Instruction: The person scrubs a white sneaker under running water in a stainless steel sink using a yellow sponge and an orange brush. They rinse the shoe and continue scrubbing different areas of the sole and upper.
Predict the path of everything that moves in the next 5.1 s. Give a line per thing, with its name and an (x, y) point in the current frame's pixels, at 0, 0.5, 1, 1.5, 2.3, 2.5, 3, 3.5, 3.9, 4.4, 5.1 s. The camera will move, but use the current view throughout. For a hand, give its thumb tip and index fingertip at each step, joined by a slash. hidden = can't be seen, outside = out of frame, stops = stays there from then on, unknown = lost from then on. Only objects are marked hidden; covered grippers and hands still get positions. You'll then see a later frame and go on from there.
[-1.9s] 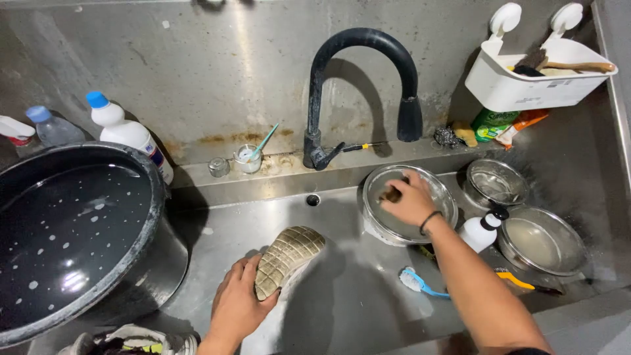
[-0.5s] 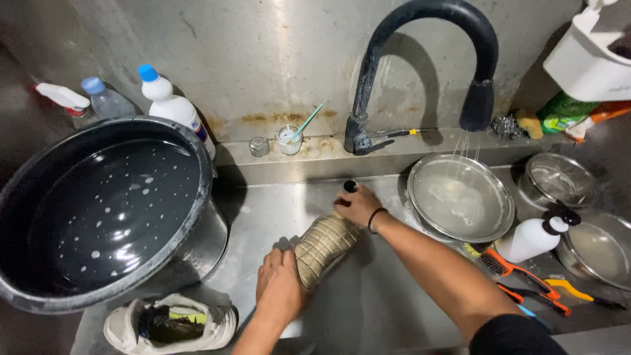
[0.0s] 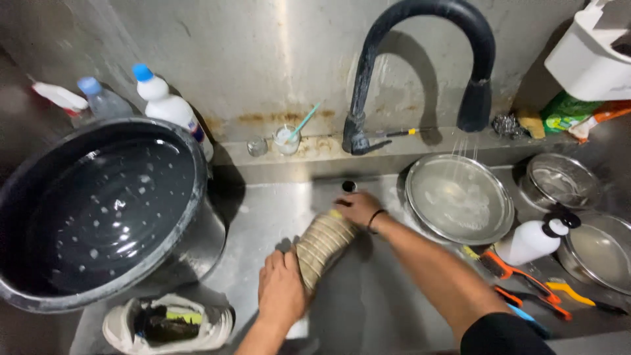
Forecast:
off-white sneaker with grooved sole: (321, 247) (318, 255) (326, 241) (328, 245) (322, 243) (321, 243) (319, 246) (318, 247) (325, 235) (326, 232) (316, 230)
dark scrub brush with yellow bristles: (341, 209) (325, 235) (448, 198) (369, 215) (353, 232) (358, 218) (338, 210) (334, 213) (383, 185) (319, 252) (335, 225)
left hand: (307, 285)/(292, 251) (312, 283)/(297, 244) (323, 278)/(296, 236) (314, 274)/(295, 233) (310, 275)/(291, 233) (312, 276)/(292, 235) (310, 279)/(290, 232) (311, 275)/(289, 236) (313, 273)/(291, 230) (316, 275)/(294, 232) (316, 273)/(295, 236)
right hand: (330, 210)/(330, 207) (332, 217)/(337, 213) (437, 198)/(444, 195) (351, 215)/(354, 208) (347, 239)/(349, 225) (350, 220)/(354, 211) (332, 211)/(331, 206) (329, 217)/(326, 204) (378, 192)/(380, 186) (319, 251)/(313, 235) (334, 243)/(339, 230)

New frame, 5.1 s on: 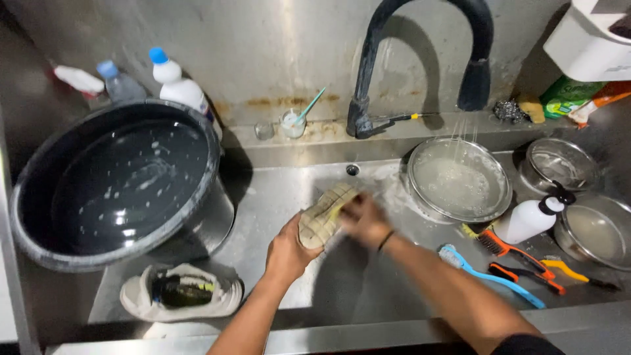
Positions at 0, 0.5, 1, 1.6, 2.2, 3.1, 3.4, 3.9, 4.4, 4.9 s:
off-white sneaker with grooved sole: (324, 216) (327, 218) (330, 218) (316, 229) (329, 233) (327, 220) (322, 216) (333, 216) (328, 223) (328, 220)
dark scrub brush with yellow bristles: (342, 211) (339, 215) (449, 191) (319, 210) (339, 195) (359, 198) (348, 197) (378, 187) (340, 218) (350, 204)
left hand: (323, 256)/(304, 222) (329, 255)/(306, 219) (330, 250)/(301, 214) (323, 241)/(314, 224) (334, 256)/(317, 223) (326, 253)/(305, 219) (320, 248)/(308, 224) (328, 251)/(305, 218) stops
right hand: (341, 227)/(346, 216) (337, 224)/(340, 210) (438, 193)/(449, 183) (327, 218)/(327, 209) (330, 211)/(335, 195) (353, 206)/(355, 192) (345, 207)/(349, 205) (374, 194)/(377, 179) (343, 235)/(342, 212) (338, 220)/(347, 199)

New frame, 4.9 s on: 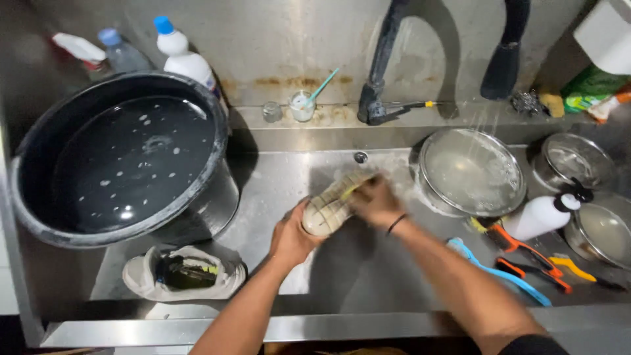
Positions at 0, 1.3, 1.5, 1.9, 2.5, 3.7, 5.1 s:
off-white sneaker with grooved sole: (332, 206) (342, 204) (336, 207) (336, 207) (333, 208) (332, 199) (326, 193)
dark scrub brush with yellow bristles: (356, 190) (386, 187) (399, 181) (398, 176) (370, 181) (383, 222) (388, 227)
thin black tool with yellow band: (422, 105) (422, 105) (422, 105) (422, 105) (422, 105) (422, 105) (419, 146)
left hand: (330, 239)/(311, 204) (325, 238)/(300, 195) (322, 240)/(299, 194) (331, 241)/(306, 202) (325, 245)/(309, 205) (323, 240)/(305, 202) (323, 232)/(309, 223)
right hand: (343, 206)/(352, 185) (373, 190)/(376, 185) (398, 182)/(400, 172) (395, 184)/(399, 173) (356, 191)/(363, 181) (372, 233)/(375, 219) (426, 154)/(427, 143)

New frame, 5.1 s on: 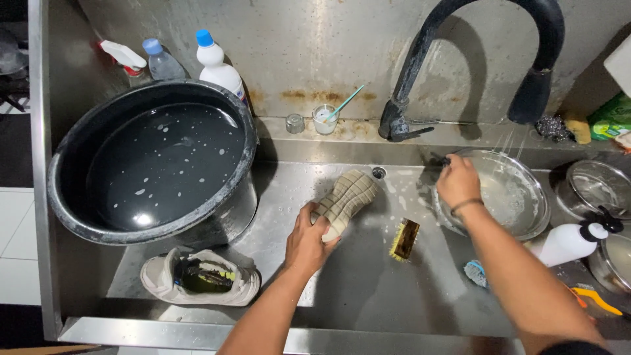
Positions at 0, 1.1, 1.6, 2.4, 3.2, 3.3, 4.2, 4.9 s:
off-white sneaker with grooved sole: (344, 202) (347, 204) (351, 210) (352, 213) (355, 211) (351, 218) (349, 233) (336, 234)
dark scrub brush with yellow bristles: (404, 240) (404, 240) (408, 249) (357, 234) (349, 235) (373, 205) (349, 225) (449, 195)
thin black tool with yellow band: (441, 162) (451, 129) stops
left hand: (339, 241)/(325, 230) (334, 235)/(318, 226) (342, 243)/(321, 206) (346, 255)/(327, 223) (340, 253)/(322, 228) (347, 253)/(324, 228) (345, 256)/(326, 228) (308, 260)/(311, 206)
right hand: (447, 170)/(448, 159) (462, 125)/(458, 131) (403, 265)/(400, 235) (348, 249)/(349, 225) (344, 235)/(344, 220) (364, 199)/(367, 191) (348, 228)/(351, 212) (433, 202)/(439, 191)

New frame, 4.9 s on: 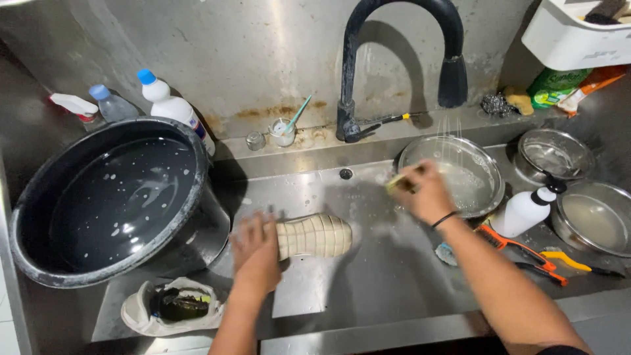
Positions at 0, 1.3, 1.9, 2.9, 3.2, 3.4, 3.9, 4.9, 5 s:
off-white sneaker with grooved sole: (304, 237) (300, 224) (297, 229) (306, 230) (309, 228) (309, 231) (318, 243) (325, 236) (327, 237)
dark scrub brush with yellow bristles: (403, 181) (360, 259) (346, 238) (352, 257) (357, 260) (417, 171) (340, 214) (339, 209) (348, 264)
left hand: (280, 266)/(275, 214) (314, 246)/(319, 207) (315, 243)/(316, 206) (318, 230)/(322, 209) (319, 231)/(321, 209) (320, 243)/(320, 207) (323, 254)/(318, 219) (332, 250)/(324, 218) (331, 250)/(322, 219)
right hand: (393, 191)/(397, 179) (356, 276)/(341, 246) (348, 261)/(337, 229) (353, 272)/(335, 243) (362, 280)/(343, 248) (408, 200)/(416, 168) (340, 236)/(327, 210) (341, 241)/(335, 206) (345, 272)/(332, 238)

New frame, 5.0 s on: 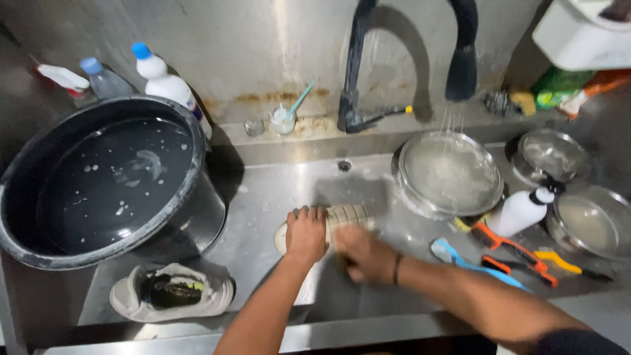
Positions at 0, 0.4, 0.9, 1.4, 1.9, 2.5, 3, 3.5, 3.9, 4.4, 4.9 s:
off-white sneaker with grooved sole: (323, 225) (328, 217) (340, 216) (329, 219) (339, 209) (342, 210) (343, 215) (349, 217) (339, 231) (302, 232) (291, 218)
dark scrub brush with yellow bristles: (344, 252) (438, 173) (346, 247) (332, 201) (338, 241) (380, 177) (332, 201) (341, 273) (362, 210) (382, 191) (378, 192)
left hand: (327, 238)/(319, 206) (306, 240)/(307, 204) (322, 240)/(318, 205) (325, 239)/(318, 203) (322, 237)/(315, 201) (311, 239)/(309, 198) (310, 235)/(314, 204) (301, 233)/(310, 201) (289, 211)/(288, 208) (318, 243)/(290, 204) (310, 241)/(317, 204)
right hand: (339, 260)/(328, 226) (424, 183)/(444, 153) (347, 260)/(331, 226) (335, 233)/(324, 196) (344, 259)/(326, 224) (379, 206)/(378, 174) (330, 235)/(321, 197) (340, 284)/(325, 245) (351, 209)/(369, 191) (373, 201)/(387, 179) (379, 213)/(377, 170)

